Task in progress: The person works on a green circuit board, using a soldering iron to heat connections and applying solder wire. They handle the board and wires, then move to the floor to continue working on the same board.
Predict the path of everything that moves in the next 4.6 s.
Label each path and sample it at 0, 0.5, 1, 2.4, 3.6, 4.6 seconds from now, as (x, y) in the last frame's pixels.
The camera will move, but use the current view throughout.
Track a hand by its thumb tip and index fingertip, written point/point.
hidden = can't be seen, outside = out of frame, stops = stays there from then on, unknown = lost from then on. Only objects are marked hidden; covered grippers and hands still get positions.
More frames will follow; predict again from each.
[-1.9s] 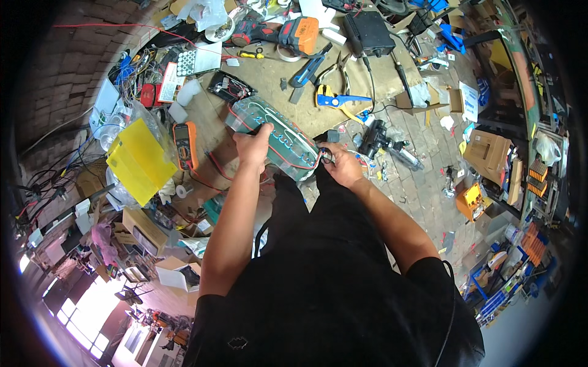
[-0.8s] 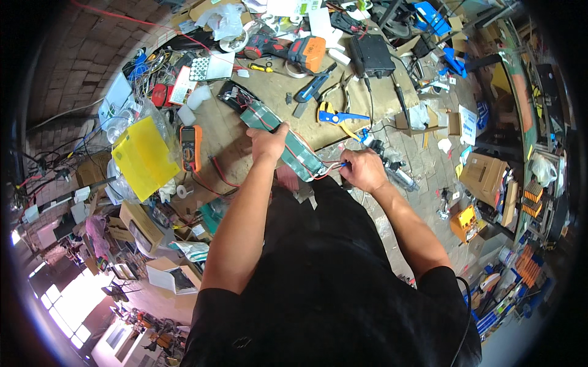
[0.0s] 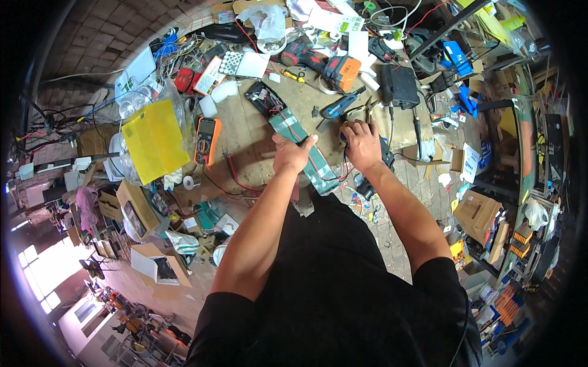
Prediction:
green battery pack with circuit board and wires: (304, 150) (305, 151) (305, 151) (313, 145) (317, 139) (323, 139)
left hand: (316, 137)/(282, 138) (316, 138)/(282, 137) (311, 143)/(271, 137) (252, 232)/(252, 232) (226, 230)/(227, 228) (228, 232)/(229, 231)
right hand: (352, 141)/(344, 127) (372, 157)/(377, 134) (351, 191)/(358, 169) (341, 198)/(355, 179) (331, 180)/(342, 167) (340, 179)/(349, 164)

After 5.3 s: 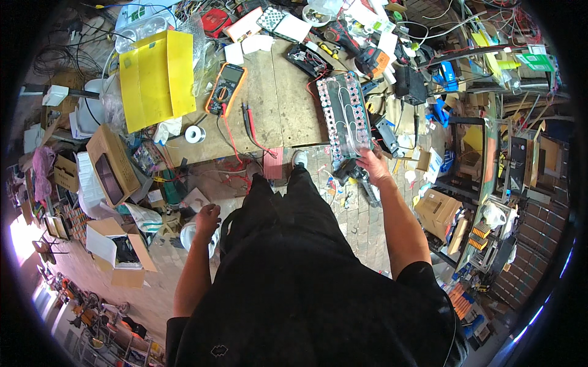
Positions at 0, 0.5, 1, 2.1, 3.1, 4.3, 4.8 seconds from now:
green battery pack with circuit board and wires: (345, 116) (344, 116) (344, 118) (339, 115) (323, 116) (301, 118) (302, 119)
black plastic end cap with handle: (386, 136) (386, 136) (386, 136) (386, 136) (386, 136) (331, 154) (337, 149)
left hand: (218, 207)/(217, 207) (219, 209)/(219, 210) (218, 209)/(218, 209) (223, 199)/(220, 196) (340, 129)/(309, 118) (298, 132)/(291, 122) (301, 131)/(294, 122)
right hand: (364, 148)/(361, 144) (364, 149)/(361, 147) (364, 150)/(360, 148) (352, 155)/(353, 150) (321, 164)/(343, 151) (326, 168)/(337, 144) (333, 161)/(335, 156)

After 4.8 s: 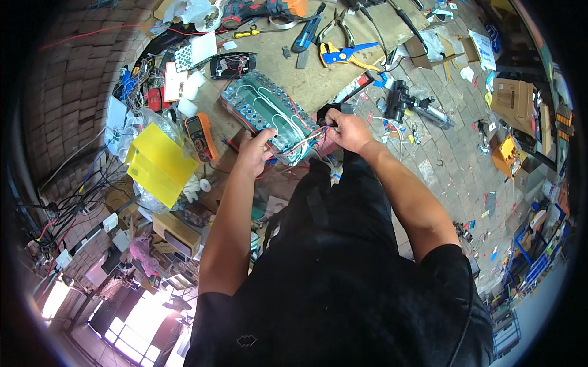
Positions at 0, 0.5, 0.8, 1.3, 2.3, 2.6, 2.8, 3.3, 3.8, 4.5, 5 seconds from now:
black plastic end cap with handle: (327, 116) (325, 127) (324, 135) stops
left hand: (273, 130)/(267, 122) (272, 133)/(264, 123) (269, 135)/(264, 126) (267, 137)/(262, 129) (269, 135)/(264, 128) (270, 127)/(265, 124) (271, 121)/(265, 121) (269, 118)/(264, 118) (269, 118)/(264, 118) (269, 125)/(265, 122) (271, 133)/(267, 127)
right hand: (333, 131)/(332, 123) (327, 169)/(324, 159) (309, 167)/(310, 168) (303, 166)/(306, 164) (304, 156)/(308, 161) (308, 150)/(309, 154) (312, 145)/(311, 149) (312, 152)/(309, 151) (308, 156)/(303, 149) (316, 157)/(312, 155) (313, 163)/(309, 154)

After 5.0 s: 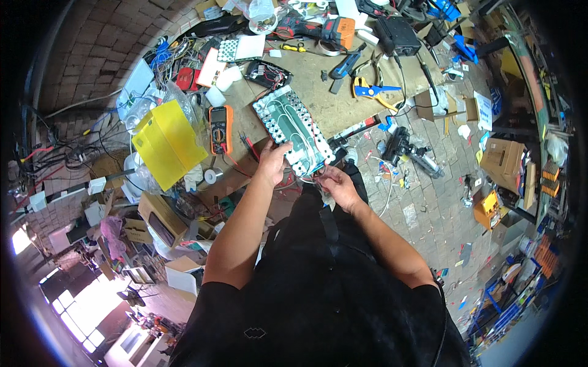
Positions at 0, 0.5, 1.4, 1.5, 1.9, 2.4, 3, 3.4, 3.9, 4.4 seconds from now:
left hand: (291, 143)/(287, 137) (289, 153)/(278, 140) (288, 156)/(281, 151) (289, 156)/(282, 152) (286, 156)/(278, 154) (291, 156)/(271, 144) (306, 156)/(280, 137) (309, 155)/(279, 138) (312, 144)/(278, 138) (310, 144)/(277, 140)
right hand: (321, 180)/(319, 171) (320, 186)/(317, 175) (364, 185)/(362, 177) (367, 187)/(366, 179) (394, 198)/(393, 194) (402, 184)/(401, 179) (408, 171)/(406, 167) (403, 168)/(401, 165) (401, 174)/(399, 170) (326, 142)/(326, 141)

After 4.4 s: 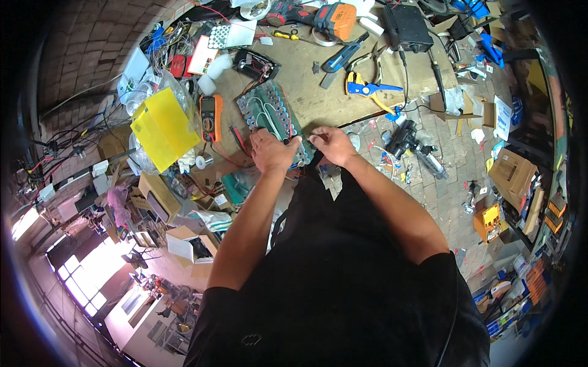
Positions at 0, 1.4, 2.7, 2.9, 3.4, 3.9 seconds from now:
left hand: (296, 139)/(264, 132) (261, 192)/(259, 182) (279, 157)/(276, 153) (282, 161)/(281, 156) (284, 163)/(283, 160) (278, 176)/(276, 173)
right hand: (312, 139)/(314, 136) (395, 216)/(395, 215) (416, 228)/(416, 225) (419, 213)/(418, 209) (419, 171)/(418, 166) (435, 75)/(435, 62)

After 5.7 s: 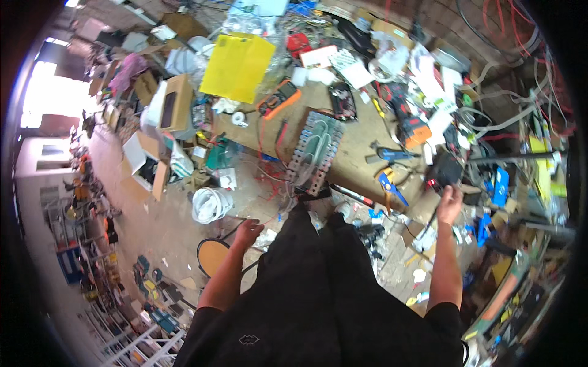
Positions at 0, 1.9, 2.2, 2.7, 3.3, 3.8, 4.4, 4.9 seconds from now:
soldering iron: (424, 231) (424, 231) (424, 231) (443, 218) (438, 236) (286, 231) (287, 218) (571, 199)
white spool of solder wire: (239, 118) (239, 118) (239, 119) (220, 158) (250, 204) (267, 211) (256, 208) (248, 205)
left hand: (263, 226)/(258, 222) (243, 128)/(241, 125) (249, 123)/(242, 120) (229, 162)/(224, 156) (246, 200)/(252, 195) (279, 205)/(291, 201) (272, 205)/(282, 198) (249, 193)/(259, 186)
right hand: (450, 187)/(453, 185) (356, 273)/(357, 274) (367, 268)/(369, 268) (423, 229)/(428, 233) (430, 236)/(431, 239) (320, 213)/(318, 218) (318, 197)/(315, 205) (568, 183)/(560, 173)

